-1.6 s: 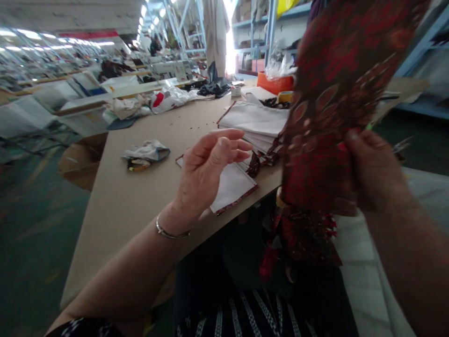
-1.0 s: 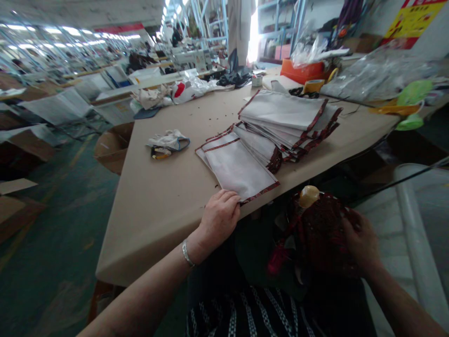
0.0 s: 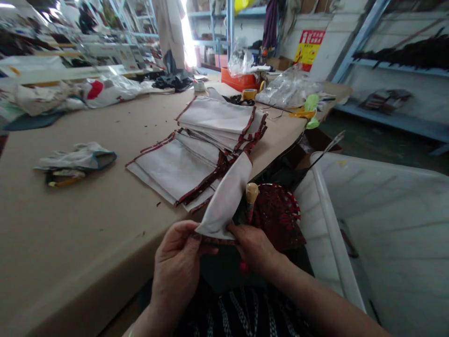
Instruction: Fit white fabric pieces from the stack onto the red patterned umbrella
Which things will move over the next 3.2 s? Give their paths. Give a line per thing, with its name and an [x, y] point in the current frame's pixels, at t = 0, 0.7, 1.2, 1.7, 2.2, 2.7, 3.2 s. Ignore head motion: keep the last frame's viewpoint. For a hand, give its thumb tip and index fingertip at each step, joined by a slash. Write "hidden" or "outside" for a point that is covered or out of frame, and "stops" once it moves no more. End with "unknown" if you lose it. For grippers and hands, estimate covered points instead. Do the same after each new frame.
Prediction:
red patterned fabric pouch with white lining: [226, 201] [267, 245] [250, 208] [251, 210] [243, 205] [246, 176] hidden
left hand: [199, 228]/[193, 227] [247, 207]/[241, 215] [241, 203]/[245, 207] [244, 196]/[244, 196] [241, 211]/[235, 200] [231, 180]/[232, 179] [182, 204]/[185, 199]
right hand: [238, 242]/[225, 234] [286, 218]/[258, 227] unknown

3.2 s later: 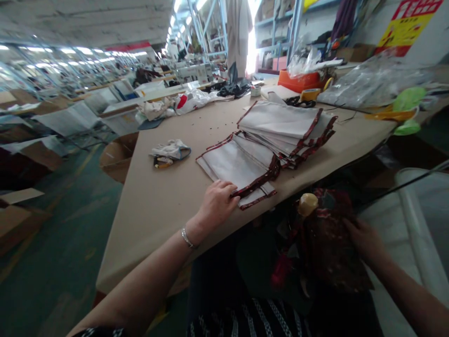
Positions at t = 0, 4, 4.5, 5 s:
red patterned fabric pouch with white lining: [239, 164] hidden [324, 235] [339, 230]
red patterned fabric pouch with white lining: hidden [262, 163] [249, 152] [254, 179]
left hand: [237, 197]/[239, 193] [262, 156]/[265, 159] [272, 156]/[272, 153] [265, 163]/[265, 166]

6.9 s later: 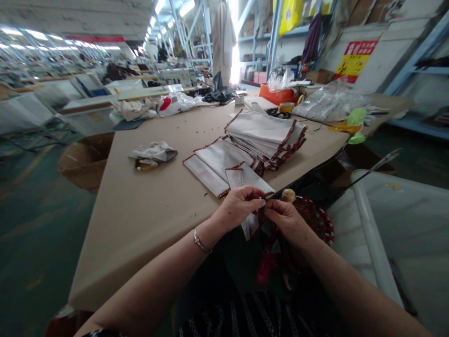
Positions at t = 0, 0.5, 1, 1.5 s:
left hand: [266, 202]/[267, 198] [263, 194]/[262, 202] [257, 198]/[260, 201] [258, 200]/[252, 214]
right hand: [263, 209]/[262, 215] [261, 215]/[262, 220] [260, 211]/[263, 211] [280, 201]/[273, 197]

